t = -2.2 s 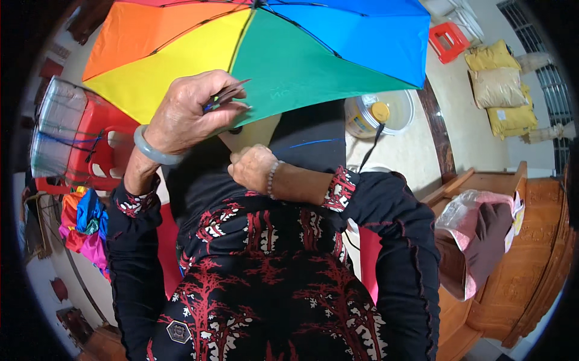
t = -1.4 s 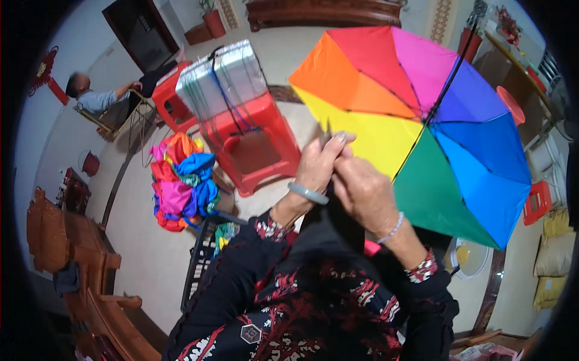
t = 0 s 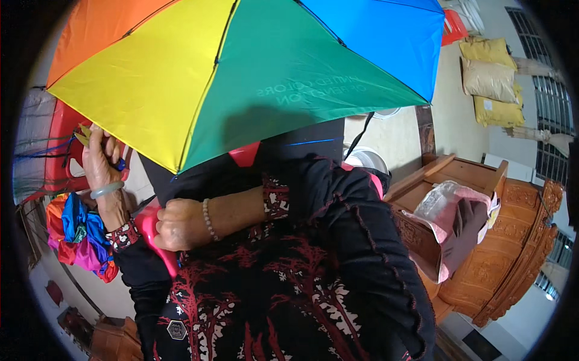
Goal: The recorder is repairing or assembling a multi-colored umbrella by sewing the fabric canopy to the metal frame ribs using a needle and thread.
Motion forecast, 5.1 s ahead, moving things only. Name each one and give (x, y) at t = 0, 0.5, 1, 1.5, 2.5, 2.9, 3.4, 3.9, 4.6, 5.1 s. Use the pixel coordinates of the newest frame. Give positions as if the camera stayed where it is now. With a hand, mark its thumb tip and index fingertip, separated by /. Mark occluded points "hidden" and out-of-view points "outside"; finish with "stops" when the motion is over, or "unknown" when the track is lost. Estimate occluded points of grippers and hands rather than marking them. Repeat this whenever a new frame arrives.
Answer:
rainbow umbrella: (258, 54) (221, 20) (230, 9) stops
small thread snips: (95, 144) (83, 142) (100, 133) (95, 139) (84, 150) (83, 151) (91, 157) (84, 157) (177, 51) (202, 62)
needle with blue thread: hidden hidden hidden hidden hidden hidden hidden hidden (255, 52) (250, 69)
left hand: (97, 125)/(103, 124) (91, 126)/(103, 129) (106, 119)/(112, 119) (113, 122)/(119, 126) (91, 132)/(99, 125) (86, 136)/(89, 130) (94, 141)/(98, 134) (84, 139)/(121, 120) (190, 61)/(184, 71) (197, 73)/(191, 74)
right hand: (170, 242)/(171, 236) (173, 242)/(172, 235) (184, 225)/(180, 224) (186, 214)/(180, 211) (255, 142)/(249, 134) (264, 147)/(261, 145) (267, 140)/(268, 139) (171, 262)/(154, 255) (277, 29)/(274, 33) (264, 57)/(262, 59)

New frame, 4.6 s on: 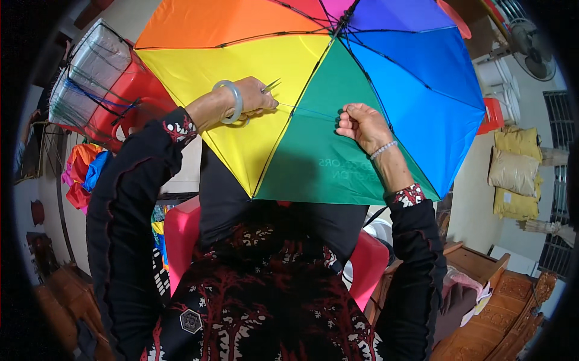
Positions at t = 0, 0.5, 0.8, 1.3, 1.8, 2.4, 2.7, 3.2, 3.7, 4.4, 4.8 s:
rainbow umbrella: (326, 72) (326, 72) (326, 72) (326, 72) (326, 72) (326, 72) (324, 85) (326, 88) (326, 89) (325, 98) (323, 101)
small thread snips: (266, 89) (277, 104) (277, 104) (275, 100) (278, 101) (273, 83) (285, 111) (273, 108) (272, 105) (274, 111) (278, 115)
needle with blue thread: (326, 117) (316, 129) (315, 128) (313, 123) (314, 126) (353, 93) (328, 100) (358, 83) (296, 111) (294, 118) (292, 124)
left hand: (274, 103)/(265, 108) (270, 113)/(264, 110) (272, 114)/(267, 110) (274, 112)/(267, 108) (280, 109)/(273, 111) (279, 93)/(275, 90) (284, 123)/(277, 120) (283, 120)/(278, 125) (283, 113)/(276, 123) (282, 122)/(274, 124) (287, 124)/(275, 122)
right hand: (349, 104)/(345, 107) (330, 123)/(328, 124) (329, 122)/(327, 122) (326, 117)/(325, 121) (328, 121)/(326, 124) (390, 94)/(388, 92) (350, 97)/(348, 95) (403, 74)/(401, 72) (281, 142)/(278, 133) (273, 164)/(274, 162) (272, 166)/(274, 165)

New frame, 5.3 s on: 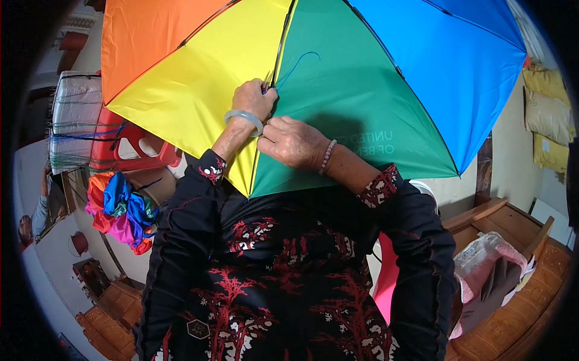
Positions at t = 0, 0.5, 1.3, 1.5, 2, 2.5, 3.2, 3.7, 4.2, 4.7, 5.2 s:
rainbow umbrella: (312, 59) outside stops
small thread snips: (267, 84) (275, 82) (280, 61) (268, 58) (239, 56) (178, 58) (97, 120) (58, 162) (71, 157) (51, 132) hidden
needle with blue thread: (280, 90) (282, 89) hidden hidden hidden (204, 28) (101, 90) hidden hidden hidden hidden
left hand: (274, 90)/(265, 93) (285, 88)/(266, 93) (287, 74)/(277, 69) (272, 62)/(265, 59) (230, 62)/(241, 67) (179, 38)/(215, 26) (96, 96)/(105, 94) (49, 145)/(52, 152) (59, 141)/(61, 152) (54, 136)/(53, 140) (53, 127)/(54, 127)
right hand: (272, 148)/(275, 146) (272, 148)/(276, 147) (272, 152)/(274, 149) (269, 153)/(270, 150) (265, 144)/(263, 141) (212, 37)/(206, 33) (93, 75)/(96, 71) (122, 177)/(120, 167) (55, 270)/(40, 254) unknown

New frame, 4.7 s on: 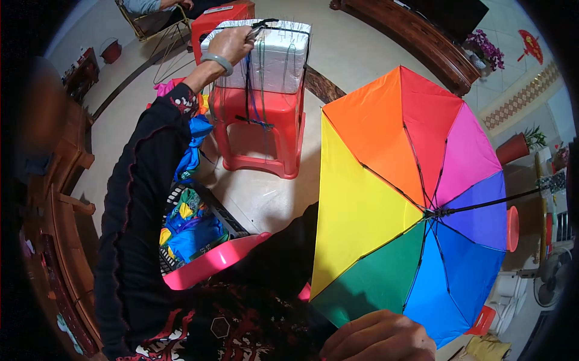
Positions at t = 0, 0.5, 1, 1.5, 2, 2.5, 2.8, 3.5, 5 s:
rainbow umbrella: (421, 208) (421, 208) (421, 208) (421, 208) (421, 208) (421, 208) (421, 208) (421, 208) (422, 244)
left hand: (249, 39)/(244, 37) (254, 29)/(252, 29) unknown
right hand: outside outside outside outside outside (325, 349)/(307, 340) (327, 325)/(312, 312) (324, 306)/(313, 294) (298, 243)/(300, 232)

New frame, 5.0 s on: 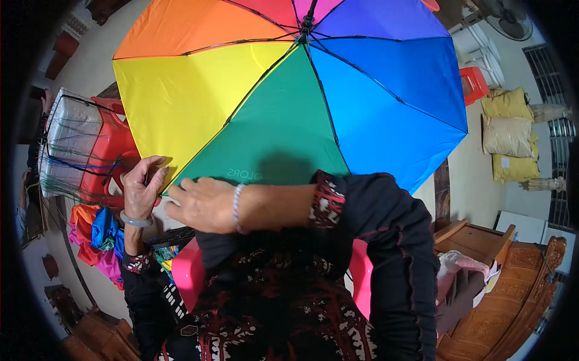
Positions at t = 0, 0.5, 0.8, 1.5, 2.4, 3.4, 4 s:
rainbow umbrella: (294, 77) (307, 92) (316, 86) (273, 56) (272, 48) (263, 51) (303, 98)
small thread snips: hidden hidden hidden hidden hidden (60, 228) (139, 215)
left hand: (160, 169)/(160, 160) (151, 152)/(152, 143) (136, 147)/(136, 137) (94, 154)/(92, 150) (60, 115)/(57, 117) (60, 215)/(68, 211) (145, 205)/(158, 222)
right hand: (187, 215)/(180, 206) (252, 234)/(253, 228) (229, 225)/(229, 219) (233, 208)/(216, 201) (235, 204)/(218, 199) (230, 204)/(214, 197) (172, 205)/(155, 204)

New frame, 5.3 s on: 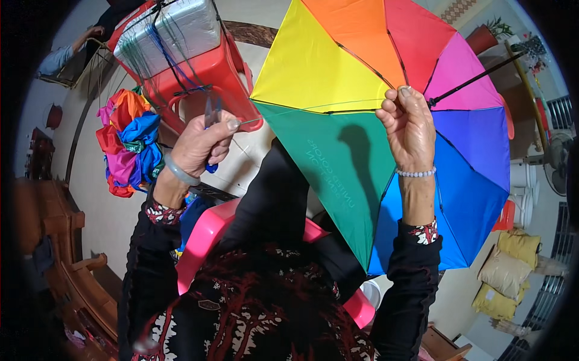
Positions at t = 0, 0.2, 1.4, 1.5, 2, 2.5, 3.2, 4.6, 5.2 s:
rainbow umbrella: (398, 117) (398, 117) (398, 117) (398, 117) (398, 117) (398, 117) (422, 189) (390, 167) (387, 167)
small thread snips: (212, 119) (215, 121) (226, 135) (227, 134) (285, 125) (343, 168) (325, 238) (349, 155) (340, 150)
needle with green thread: (262, 117) (264, 120) (280, 141) (280, 141) (331, 161) (381, 177) (341, 175) (326, 139) (349, 152)
left hand: (234, 123)/(230, 128) (238, 123)/(235, 128) (247, 141)/(244, 144) (248, 142)/(245, 144) (304, 141)/(299, 140) (342, 177)/(343, 170) (316, 236)/(332, 230) (345, 163)/(341, 156) (344, 161)/(341, 161)
right hand: (407, 90)/(402, 89) (407, 98)/(402, 96) (446, 146)/(445, 145) (446, 148)/(445, 146) (422, 128)/(417, 127) (504, 188)/(502, 186) (372, 266)/(376, 256) (369, 178)/(367, 176) (354, 165)/(357, 163)

